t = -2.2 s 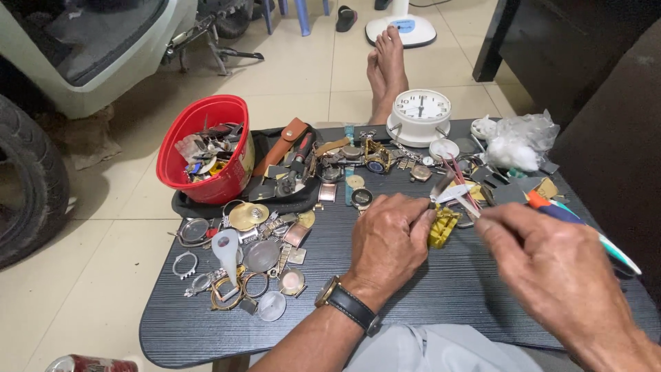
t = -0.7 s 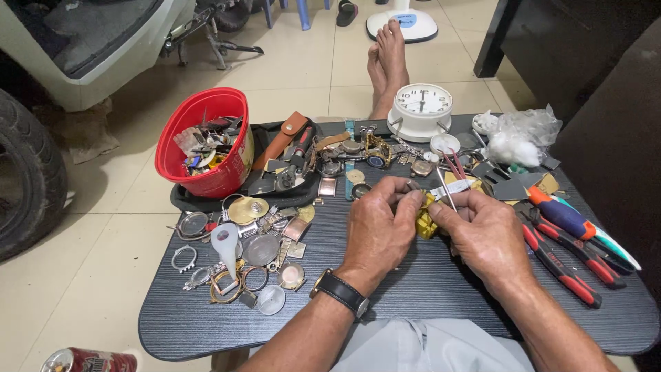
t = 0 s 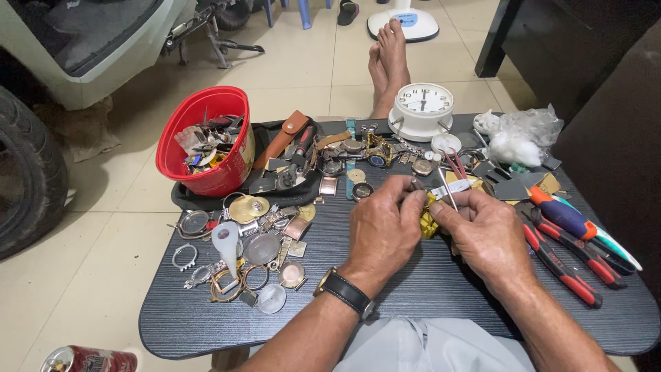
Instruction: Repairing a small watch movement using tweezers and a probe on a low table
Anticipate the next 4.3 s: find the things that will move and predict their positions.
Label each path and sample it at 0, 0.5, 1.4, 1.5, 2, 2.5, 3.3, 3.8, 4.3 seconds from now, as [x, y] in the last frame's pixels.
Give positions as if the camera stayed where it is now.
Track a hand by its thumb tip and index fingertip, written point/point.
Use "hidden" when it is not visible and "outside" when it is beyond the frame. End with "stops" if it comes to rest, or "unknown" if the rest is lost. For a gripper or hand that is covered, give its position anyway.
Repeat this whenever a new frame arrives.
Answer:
small metal hammer: [447, 190] [470, 185] [459, 188] [451, 185] [448, 186] [448, 186] [460, 183] [483, 191] [466, 186]
yellow watch band holder block: [429, 217] [440, 217] [440, 217] [440, 217] [432, 218] [432, 219] [445, 218] stops
thin metal pin punch: [414, 184] [433, 185] [435, 186] [433, 187] [420, 184] [424, 185] [443, 186] [443, 194] [444, 198]
left hand: [412, 192]/[417, 189] [427, 197]/[430, 194] [430, 200]/[433, 198] [427, 201]/[429, 198] [424, 198]/[422, 197] [425, 200]/[424, 195] [437, 201]/[439, 196] [438, 206]/[440, 201] [436, 206]/[436, 206]
right hand: [438, 212]/[442, 208] [486, 211]/[485, 203] [457, 209]/[456, 211] [450, 209]/[448, 210] [447, 209]/[443, 214] [446, 209]/[444, 213] [471, 211]/[466, 208] [506, 221]/[504, 216] [466, 211]/[462, 212]

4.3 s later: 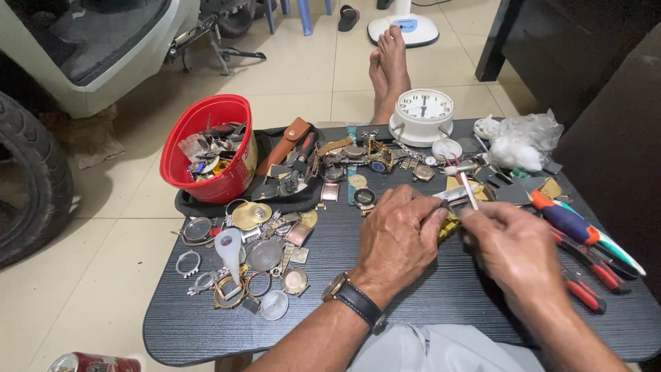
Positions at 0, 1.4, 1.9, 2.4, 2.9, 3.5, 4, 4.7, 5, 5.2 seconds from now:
small metal hammer: [468, 191] [439, 195] [438, 195] [484, 179] [483, 173] [441, 194] [441, 192] [447, 194] [445, 190] [441, 194]
yellow watch band holder block: [448, 225] [426, 218] [431, 219] [434, 218] [434, 218] [431, 218] [428, 217] [412, 212] stops
thin metal pin punch: [445, 204] [415, 186] [425, 187] [435, 189] [435, 193] hidden hidden [382, 184] [384, 184] [374, 185]
left hand: [438, 212]/[438, 211] [415, 198]/[421, 195] [421, 195]/[427, 194] [428, 205]/[431, 200] [428, 210]/[431, 201] [431, 208]/[433, 203] [415, 193]/[420, 193] [416, 227]/[399, 181] [416, 226]/[401, 182] [412, 219]/[392, 187]
right hand: [468, 217]/[464, 217] [439, 221]/[436, 213] [437, 218]/[434, 211] [507, 214]/[503, 198] [507, 209]/[503, 193] [441, 222]/[439, 215] [435, 217]/[438, 216] [431, 215]/[437, 216] [436, 214]/[438, 217] [438, 222]/[434, 219]

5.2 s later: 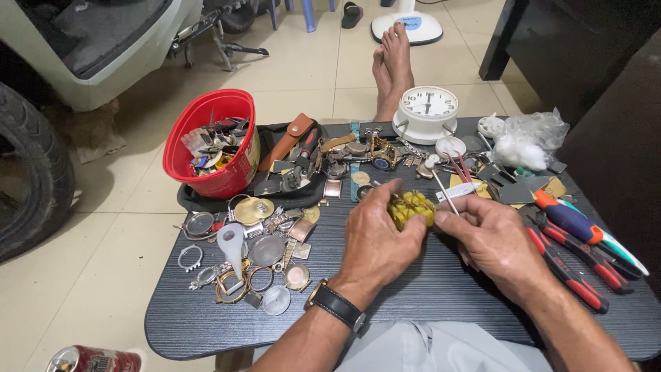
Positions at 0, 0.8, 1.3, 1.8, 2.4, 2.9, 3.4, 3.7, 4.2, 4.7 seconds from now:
small metal hammer: [444, 192] [457, 173] [457, 181] [445, 181] [471, 200] [476, 190] [465, 190] [458, 188] [479, 195] [478, 190]
yellow watch band holder block: [411, 211] [411, 210] [420, 189] [424, 191] [451, 192] [456, 202] [449, 220] [445, 204] [460, 208] [465, 204]
gold watch band piece: [409, 206] [408, 202] [386, 201] [390, 209] [396, 219] [399, 210] [387, 210] [402, 211] [403, 208] hidden
left hand: [415, 218]/[395, 185] [417, 217]/[402, 186] [407, 194]/[391, 182] [385, 194]/[387, 180] [405, 231]/[379, 188] [386, 212]/[397, 196] [380, 216]/[387, 198] [388, 221]/[394, 206] [404, 217]/[395, 208] [396, 214]/[396, 217]
right hand: [441, 220]/[437, 217] [436, 197]/[433, 206] [426, 208]/[443, 178] [402, 205]/[426, 178] [459, 184]/[452, 181] [456, 190]/[454, 193] [456, 205]/[441, 219] [449, 196]/[442, 198] [448, 224]/[479, 194] [456, 220]/[481, 180]

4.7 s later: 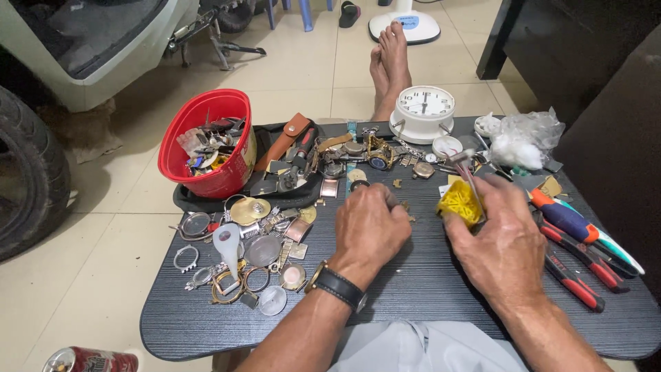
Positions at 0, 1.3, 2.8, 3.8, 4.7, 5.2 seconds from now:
small metal hammer: [473, 188] [423, 181] [448, 204] [477, 177] [456, 179] [504, 170]
yellow watch band holder block: [460, 203] [455, 188] stops
thin metal pin punch: hidden hidden hidden [448, 207] [431, 213] hidden
left hand: [392, 212]/[392, 215] [380, 196]/[392, 186] [359, 186]/[358, 176] [425, 245]/[425, 239] [366, 202]/[356, 181] [365, 197]/[367, 187]
right hand: [451, 219]/[476, 179] [409, 197]/[406, 192] [437, 233]/[434, 227] [461, 193]/[460, 204] [439, 196]/[440, 208] [490, 198]/[476, 190]

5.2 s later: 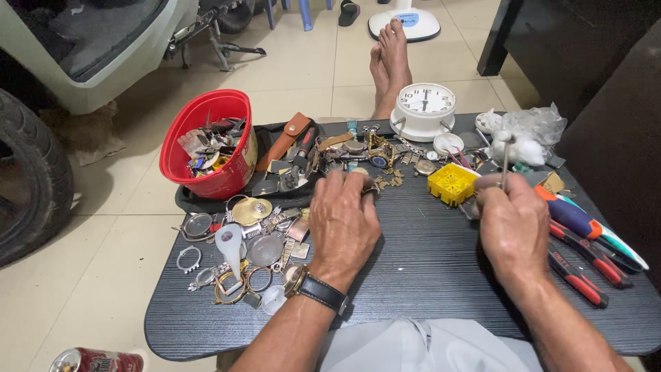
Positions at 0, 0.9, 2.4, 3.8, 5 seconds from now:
small metal hammer: [505, 167] [505, 157] [425, 184] [424, 196] [420, 197]
yellow watch band holder block: [452, 184] [466, 169] hidden [392, 223] [392, 223]
dark-faced watch with gold band: [368, 189] hidden [385, 205] [370, 206] [365, 217]
left hand: [366, 196]/[367, 186] [366, 194]/[383, 178] [399, 206]/[405, 184] [371, 217]/[367, 183] [360, 224]/[369, 202]
right hand: [491, 196]/[477, 188] [481, 173]/[481, 179] [409, 214]/[408, 189] [412, 214]/[411, 209] [411, 222]/[408, 215]

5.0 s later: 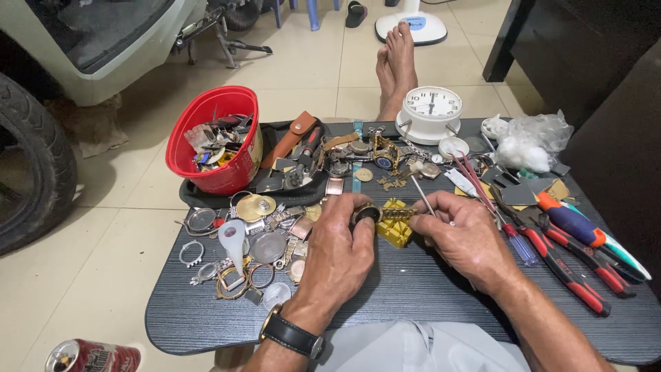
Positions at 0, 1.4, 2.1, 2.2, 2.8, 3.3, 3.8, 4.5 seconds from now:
small metal hammer: [423, 196] [427, 195] [423, 194] [422, 194] [422, 196] [425, 196] [427, 191] [452, 205]
right hand: [414, 222]/[411, 214] [411, 212]/[410, 200] [407, 214]/[408, 203] [406, 214]/[408, 204] [404, 214]/[405, 204] [406, 215]/[407, 206] [413, 212]/[411, 209] [440, 183]/[431, 197]

